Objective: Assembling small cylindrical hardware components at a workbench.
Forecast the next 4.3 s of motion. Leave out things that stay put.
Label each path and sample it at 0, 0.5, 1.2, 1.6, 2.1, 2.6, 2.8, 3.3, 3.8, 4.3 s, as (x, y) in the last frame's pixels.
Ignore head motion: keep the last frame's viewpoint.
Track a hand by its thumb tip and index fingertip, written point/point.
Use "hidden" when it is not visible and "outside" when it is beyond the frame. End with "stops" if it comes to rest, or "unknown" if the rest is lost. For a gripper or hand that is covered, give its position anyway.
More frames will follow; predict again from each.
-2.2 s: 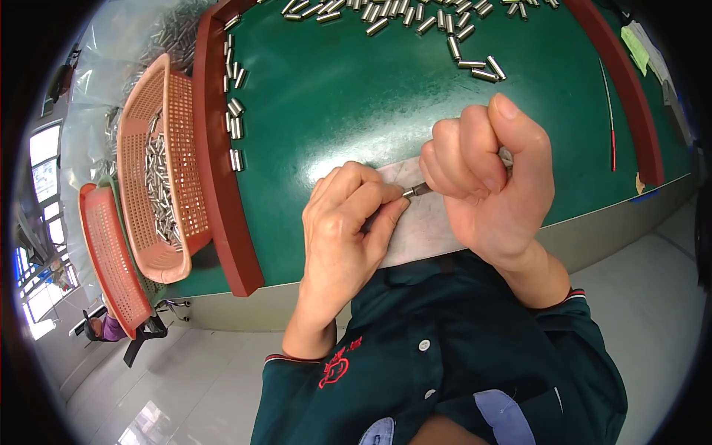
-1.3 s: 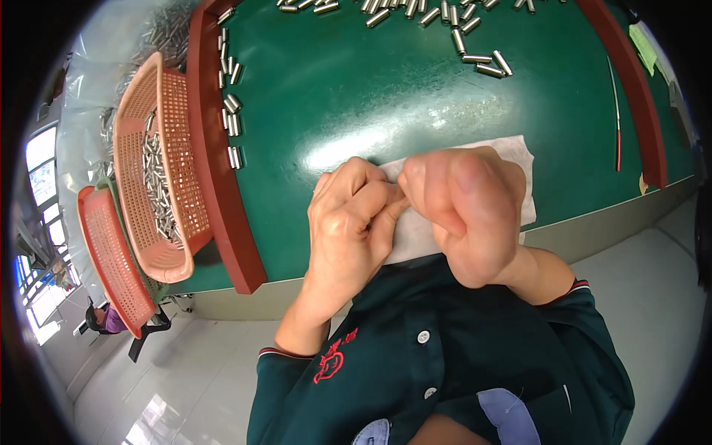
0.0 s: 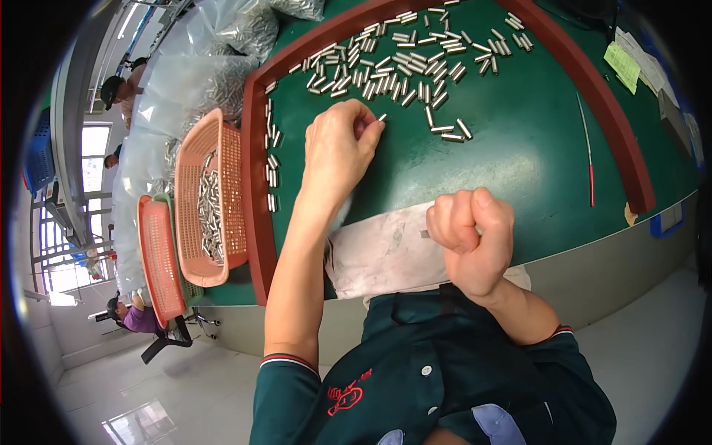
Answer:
dark metal hand tool: (425, 234) (385, 229) (381, 226) (371, 221) (406, 222) (442, 223) (453, 221) (468, 223) (432, 226) (385, 232)
small silver cylinder: (382, 118) (389, 232) (391, 234) (391, 234) (390, 233) (321, 215) hidden hidden hidden hidden
small silver cylinder: (408, 98) (408, 98) (408, 98) (408, 98) (408, 98) (408, 98) (408, 98) (406, 153) (401, 219) (391, 233)
left hand: (376, 131)/(364, 131) (379, 239)/(373, 238) (381, 240)/(376, 238) (383, 241)/(374, 241) (382, 237)/(376, 236) (307, 223)/(320, 204) (352, 161)/(358, 168) (409, 96)/(406, 84) (388, 225)/(382, 218) (380, 239)/(374, 234)
right hand: (471, 192)/(472, 244) (436, 159)/(441, 223) (427, 155)/(434, 216) (422, 159)/(424, 226) (399, 172)/(411, 227) (523, 171)/(508, 231) (525, 170)/(510, 226) (539, 173)/(524, 229) (510, 165)/(500, 229) (436, 160)/(440, 223)

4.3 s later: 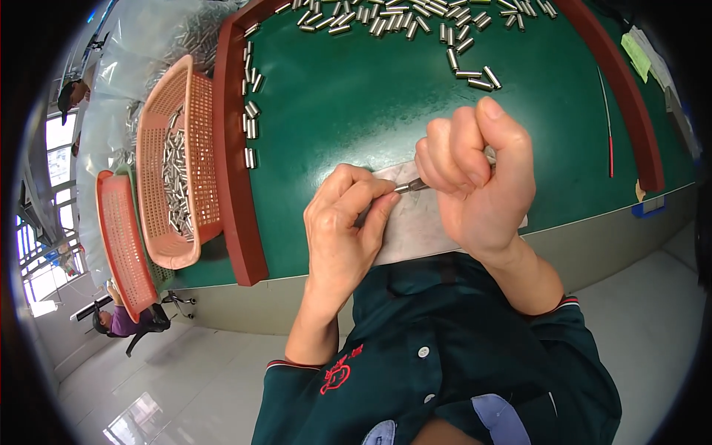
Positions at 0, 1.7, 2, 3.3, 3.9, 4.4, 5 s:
dark metal hand tool: (418, 185) (482, 179) hidden hidden hidden hidden (406, 185)
small silver cylinder: (402, 189) (369, 188) (372, 166) hidden hidden hidden hidden
small silver cylinder: (481, 85) (481, 85) (481, 85) (388, 195) (399, 195) stops
left hand: (387, 197)/(382, 190) (370, 202)/(360, 185) (355, 148)/(369, 143) (385, 212)/(383, 196) (386, 205)/(380, 201) stops
right hand: (488, 101)/(486, 176) (589, 138)/(563, 202) unknown

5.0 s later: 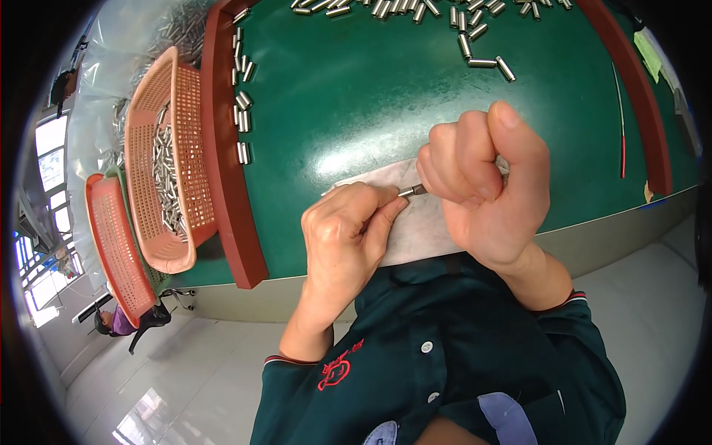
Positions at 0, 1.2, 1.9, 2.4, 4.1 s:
dark metal hand tool: (419, 189) (493, 201) (495, 196) (498, 200) (428, 189)
small silver cylinder: (482, 62) (482, 62) (482, 62) (483, 69) (408, 188)
left hand: (394, 202)/(386, 201) (208, 216)/(205, 213) (456, 74)/(457, 65) (463, 74)/(460, 62) (397, 198)/(389, 191)
right hand: (501, 100)/(492, 187) (578, 150)/(546, 209) (559, 161)/(532, 216) (558, 161)/(531, 219) (518, 106)/(508, 183)

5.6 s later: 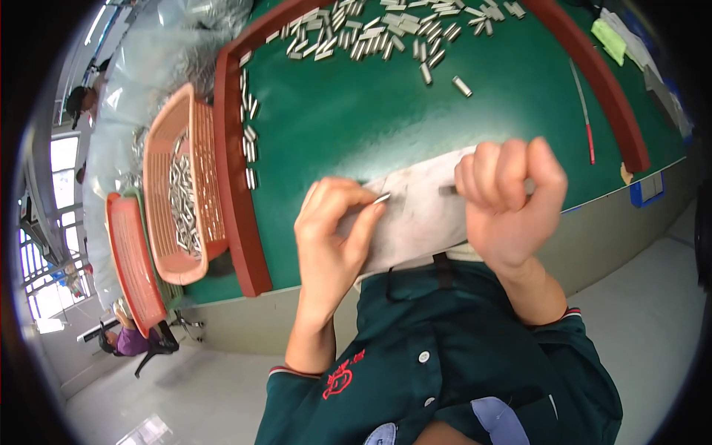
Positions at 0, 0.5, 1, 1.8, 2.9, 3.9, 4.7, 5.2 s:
dark metal hand tool: (448, 190) (465, 196) (466, 194) hidden hidden (469, 200) (462, 197) (395, 200)
small silver cylinder: (462, 86) (462, 86) (443, 124) (382, 202) (382, 204) (368, 136) hidden hidden
small silver cylinder: (426, 72) (426, 72) (426, 72) (426, 72) (426, 72) (426, 72) (395, 165) (390, 204)
left hand: (371, 208)/(365, 205) (430, 105)/(426, 104) (426, 131)/(416, 121) (370, 213)/(366, 208) (372, 215)/(366, 214) (355, 115)/(367, 114) (388, 172)/(376, 163) (378, 215)/(375, 211)
right hand: (534, 138)/(518, 203) (520, 169)/(503, 222) (523, 155)/(508, 212) unknown

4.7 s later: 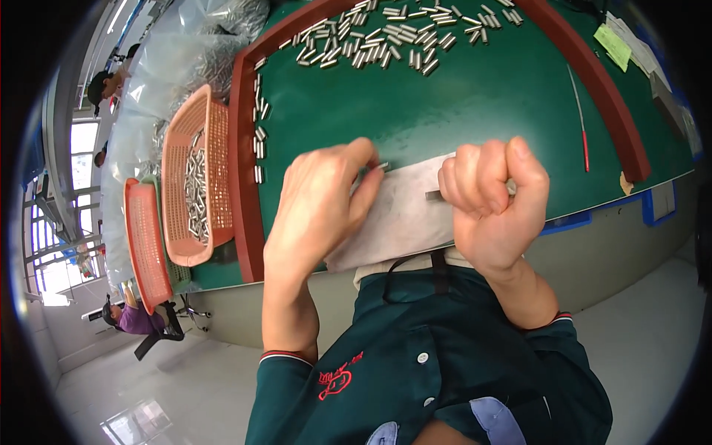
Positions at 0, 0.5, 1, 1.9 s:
dark metal hand tool: (434, 196) (373, 197) (368, 196) hidden
small silver cylinder: (382, 167) (380, 204) stops
left hand: (375, 173)/(364, 164) (368, 214)/(364, 210) unknown
right hand: (505, 139)/(498, 204) (420, 117)/(428, 182) (418, 122)/(430, 184) (374, 156)/(394, 212)

